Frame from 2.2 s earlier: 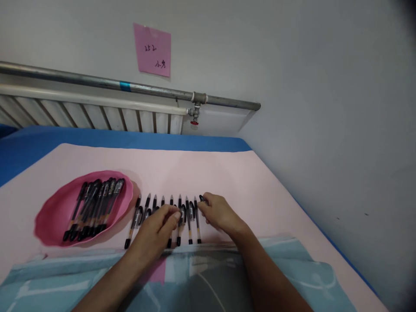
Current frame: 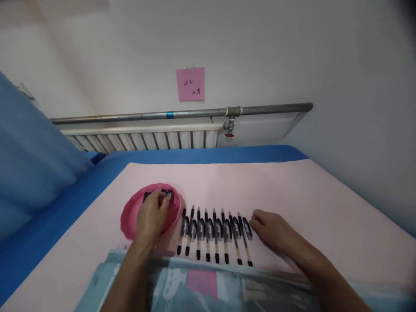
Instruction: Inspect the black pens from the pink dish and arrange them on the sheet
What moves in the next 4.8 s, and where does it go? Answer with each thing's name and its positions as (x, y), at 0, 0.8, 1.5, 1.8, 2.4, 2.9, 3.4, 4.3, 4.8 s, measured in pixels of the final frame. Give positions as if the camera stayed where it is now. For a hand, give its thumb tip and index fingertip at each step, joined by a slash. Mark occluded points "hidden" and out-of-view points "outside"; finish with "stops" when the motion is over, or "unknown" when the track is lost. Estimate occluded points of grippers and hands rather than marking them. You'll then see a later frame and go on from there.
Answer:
black gel pen: hidden (161, 203) (211, 219) (229, 235) (233, 235) (231, 233) (234, 232) (219, 234) (261, 225)
clear and black pen cap: hidden (168, 195) (217, 200) (236, 213) (234, 216) (230, 215) (234, 210) (231, 211) (267, 203)
left hand: (169, 197)/(168, 199) (168, 203)/(165, 209) (214, 211)/(214, 216) (232, 225)/(232, 233) (235, 229)/(235, 231) (234, 225)/(235, 226) (236, 225)/(237, 235) (221, 216)/(225, 229) (214, 211)/(221, 217)
right hand: (254, 219)/(257, 228) (256, 221)/(258, 228) (243, 206)/(236, 214) (240, 210)/(225, 214) (238, 210)/(226, 218) (233, 208)/(225, 217) (237, 202)/(227, 211) (227, 218)/(229, 222) (260, 209)/(264, 216)

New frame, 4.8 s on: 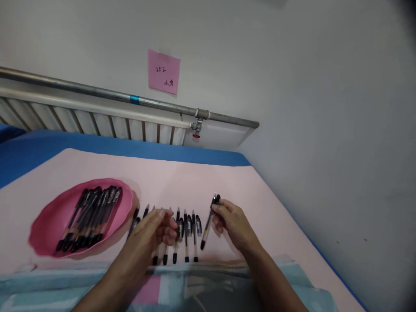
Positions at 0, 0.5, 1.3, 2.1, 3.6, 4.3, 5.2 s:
black gel pen: (209, 222) (207, 234) (204, 236) stops
clear and black pen cap: (216, 201) (207, 214) (209, 221) (208, 228) (205, 225) stops
black gel pen: hidden hidden hidden hidden hidden (73, 205) (193, 235)
clear and black pen cap: hidden hidden hidden hidden hidden (79, 185) (196, 218)
left hand: (167, 211)/(174, 216) (166, 210)/(172, 217) (168, 213)/(175, 220) (173, 215)/(177, 223) (159, 209)/(160, 216) (84, 194)/(87, 195) (195, 233)/(194, 227)
right hand: (210, 207)/(213, 213) (205, 218)/(208, 222) (204, 224)/(206, 230) (213, 226)/(213, 229) (211, 216)/(208, 217) (210, 215)/(208, 216) (199, 210)/(190, 218)

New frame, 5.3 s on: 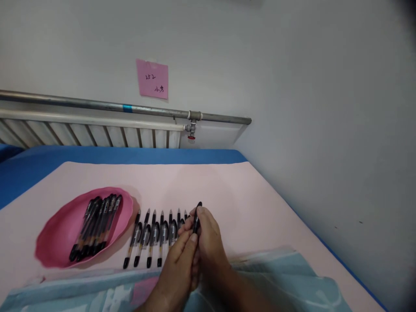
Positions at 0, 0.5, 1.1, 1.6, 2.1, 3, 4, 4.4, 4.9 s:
black gel pen: (195, 232) (178, 234) (215, 216) (213, 229) (213, 234) stops
clear and black pen cap: (198, 216) (190, 219) (217, 207) (217, 220) (215, 223) (214, 222) (215, 218) (217, 225) (217, 225)
left hand: (197, 233)/(198, 232) (178, 222)/(177, 218) (178, 220)/(183, 219) (179, 222)/(184, 224) (181, 222)/(185, 227) (180, 222)/(184, 227) (181, 228)/(185, 234) (186, 233)/(187, 248) (187, 233)/(186, 249)
right hand: (201, 206)/(193, 213) (190, 224)/(189, 227) (213, 211)/(216, 217) (213, 224)/(216, 228) (212, 229)/(216, 233) (216, 225)/(220, 232) (218, 218)/(216, 219) (226, 223)/(219, 222) (227, 234)/(214, 219)

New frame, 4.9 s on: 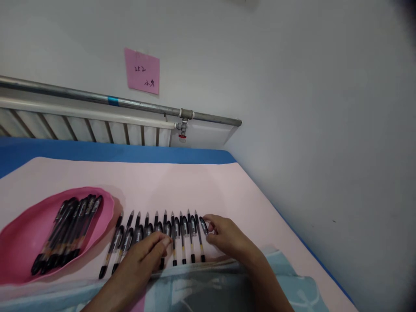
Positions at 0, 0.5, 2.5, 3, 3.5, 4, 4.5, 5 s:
black gel pen: hidden hidden (179, 246) (184, 239) (177, 238) (170, 237) (211, 225) (210, 234)
clear and black pen cap: hidden hidden (187, 223) (187, 225) (207, 209) (180, 226) (219, 210) (213, 218)
left hand: (172, 236)/(170, 253) (169, 237)/(167, 255) (183, 234)/(187, 241) (187, 255)/(187, 236) unknown
right hand: (213, 235)/(201, 220) (209, 231)/(200, 221) (194, 212)/(180, 215) (190, 213)/(180, 220) (210, 200)/(205, 202) (173, 230)/(175, 238) (215, 211)/(217, 219) (211, 219)/(211, 226)

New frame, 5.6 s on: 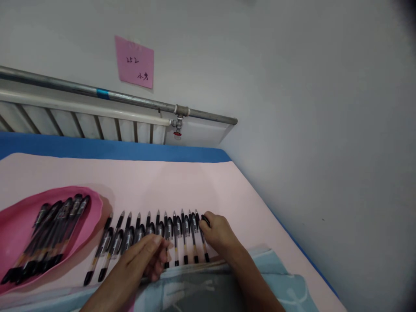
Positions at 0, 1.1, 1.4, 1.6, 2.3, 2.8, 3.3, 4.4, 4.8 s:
left hand: (163, 236)/(169, 246) (166, 241)/(164, 260) (165, 240)/(164, 257) (166, 240)/(165, 256) (165, 239)/(166, 258) (164, 239)/(165, 254) (116, 226)/(103, 242) (145, 256)/(132, 267) (160, 256)/(149, 265)
right hand: (203, 220)/(202, 226) (212, 221)/(209, 219) (214, 224)/(212, 225) (215, 222)/(214, 225) (210, 219)/(207, 223) (209, 220)/(205, 223) (210, 214)/(207, 217) stops

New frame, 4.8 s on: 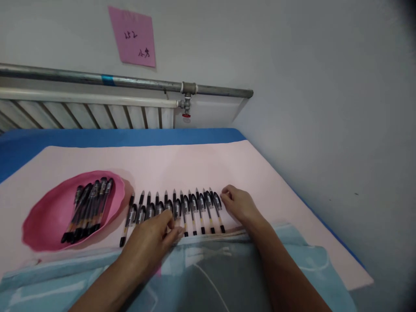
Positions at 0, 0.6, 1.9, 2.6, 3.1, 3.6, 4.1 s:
black gel pen: hidden hidden (74, 197) (186, 226) (190, 221) (174, 223) (226, 190)
clear and black pen cap: hidden hidden (83, 180) (191, 210) (217, 188) (183, 222) (232, 186)
left hand: (179, 226)/(170, 234) (148, 199)/(143, 208) (78, 191)/(82, 196) (193, 222)/(194, 216) (195, 221)/(197, 218) (174, 210)/(174, 203) (174, 208)/(184, 208)
right hand: (224, 194)/(221, 195) (223, 193)/(222, 195) (221, 192)/(221, 195) (192, 203)/(181, 209) (212, 188)/(198, 193) (175, 225)/(171, 228) (226, 188)/(229, 197)

